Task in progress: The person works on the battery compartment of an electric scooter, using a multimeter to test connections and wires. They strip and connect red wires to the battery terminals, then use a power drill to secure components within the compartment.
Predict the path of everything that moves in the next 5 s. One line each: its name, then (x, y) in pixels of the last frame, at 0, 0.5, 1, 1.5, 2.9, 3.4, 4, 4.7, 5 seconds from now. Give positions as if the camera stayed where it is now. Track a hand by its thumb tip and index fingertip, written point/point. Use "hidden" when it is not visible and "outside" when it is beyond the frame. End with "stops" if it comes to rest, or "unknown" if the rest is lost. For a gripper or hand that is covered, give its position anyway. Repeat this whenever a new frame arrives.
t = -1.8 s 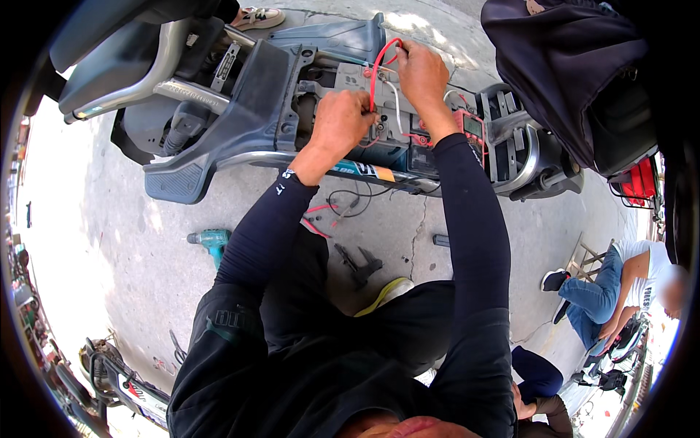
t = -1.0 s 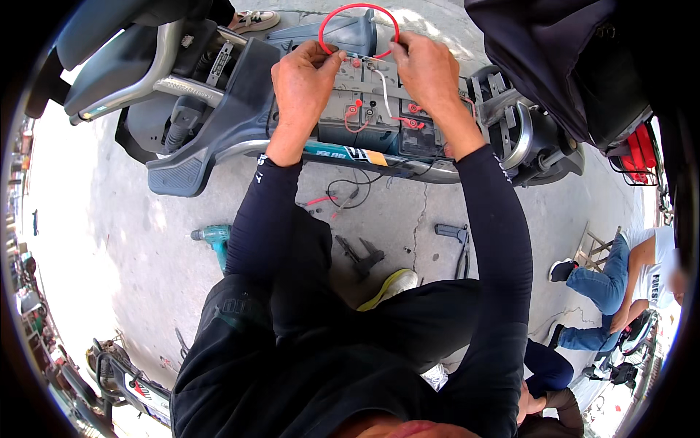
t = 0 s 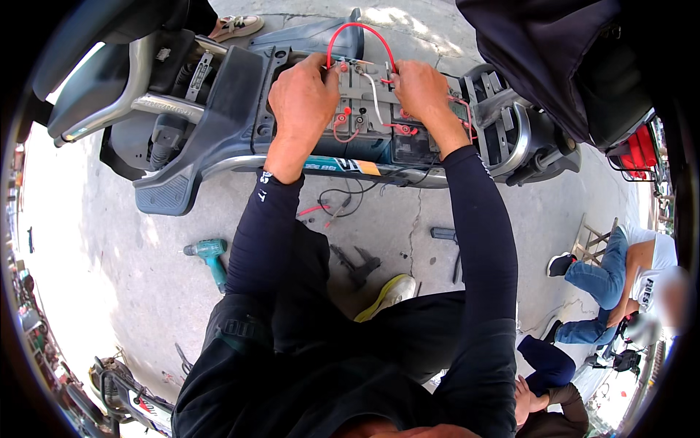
short red wire: (360, 24) (489, 43) (523, 205) (507, 253) stops
red multimeter with test leads: (460, 114) (460, 114) (460, 114) (448, 128) (452, 125) (457, 129) (493, 215) stops
left hand: (334, 67)/(325, 65) (413, 117)/(410, 100) (431, 132)/(422, 119) (429, 126)/(423, 121) (404, 104)/(448, 108) (415, 111)/(463, 125) (483, 194)/(507, 221) (479, 199)/(497, 222) (481, 201)/(497, 224)
right hand: (395, 74)/(399, 75) (480, 93)/(475, 88) (544, 244)/(545, 241) (504, 165)/(501, 147) (465, 168)/(471, 153) (457, 175)/(468, 151) unknown

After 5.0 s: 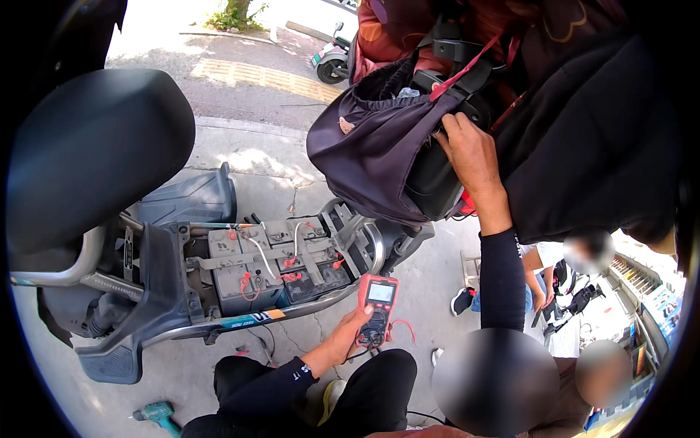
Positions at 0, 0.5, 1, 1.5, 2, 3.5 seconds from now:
right hand: (441, 133)/(448, 121) (436, 130)/(447, 121) (444, 128)/(449, 127) (451, 136)/(462, 118) (467, 135)/(488, 110) (464, 135)/(488, 110)

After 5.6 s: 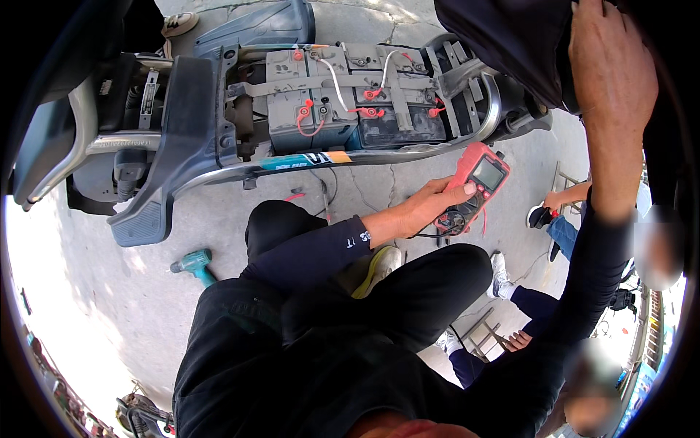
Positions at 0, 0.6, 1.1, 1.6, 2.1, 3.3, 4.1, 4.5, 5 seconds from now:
red multimeter with test leads: (474, 187) (480, 180) (446, 124) (453, 254) (433, 207) (465, 201) (453, 287) (487, 225) (489, 208)
left hand: (475, 186)/(480, 201) (480, 226)/(471, 157) (457, 170)/(436, 140) (422, 273)/(425, 242) (412, 223)/(407, 196) (435, 248)/(440, 208) (405, 304)/(424, 276) (462, 256)/(471, 224) (477, 234)/(461, 212)

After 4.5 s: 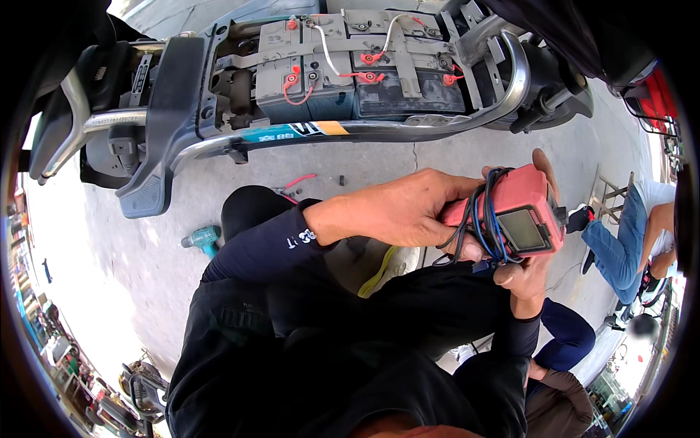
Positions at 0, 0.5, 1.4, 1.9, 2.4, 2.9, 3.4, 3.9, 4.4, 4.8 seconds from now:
red multimeter with test leads: (505, 215) (510, 193) (521, 208) (402, 294) (387, 286) (386, 280) (385, 280) (387, 281) (386, 288) (386, 296)
left hand: (468, 253)/(486, 213) (490, 225)/(475, 196) (471, 228)/(490, 204) (431, 175)/(434, 148) (398, 155)/(389, 133) (384, 154)/(384, 139) (377, 156)/(382, 142) (400, 159)/(388, 139) (292, 65)/(255, 72) (282, 42)/(289, 81)
right hand: (486, 288)/(533, 158) (516, 221)/(535, 167) (536, 256)/(541, 155) (416, 322)/(391, 257) (409, 297)/(395, 264) (405, 294)/(389, 257) (406, 290)/(393, 257) (406, 292)/(395, 258) (405, 300)/(391, 262) (402, 308)/(393, 273)

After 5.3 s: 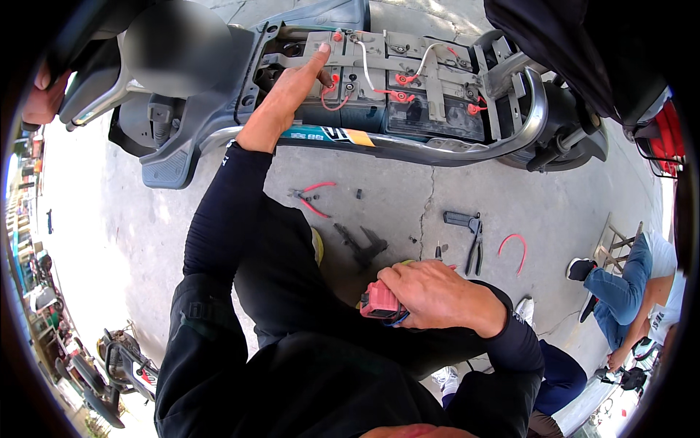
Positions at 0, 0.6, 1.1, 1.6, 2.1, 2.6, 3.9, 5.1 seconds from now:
red multimeter with test leads: (383, 302) (391, 302) (397, 318) (391, 303) (387, 304) (395, 309) (398, 301) (388, 292)
left hand: (325, 48)/(325, 86) (426, 27)/(411, 24) (431, 36)/(411, 34) (323, 16)/(309, 26) (336, 30)/(326, 13) (397, 35)/(377, 34) (415, 26)/(396, 28) (406, 25)/(400, 19)
right hand: (396, 316)/(396, 283) (407, 318)/(403, 284) (419, 334)/(409, 299) (406, 319)/(401, 287) (402, 318)/(401, 286) (412, 317)/(412, 291) (414, 316)/(409, 284) (406, 310)/(400, 277)

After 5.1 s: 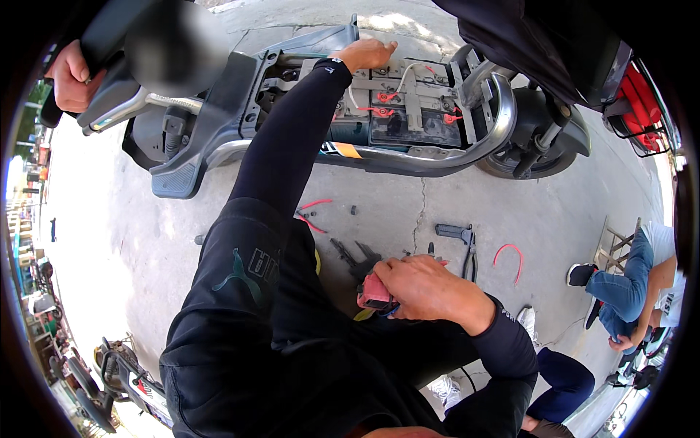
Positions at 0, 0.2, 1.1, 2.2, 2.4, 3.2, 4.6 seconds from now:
left hand: (384, 49)/(380, 45) (377, 54)/(378, 47) (351, 51)/(351, 43) (367, 54)/(354, 59) (346, 51)/(349, 45) (367, 48)/(353, 55) (329, 57)/(310, 60)

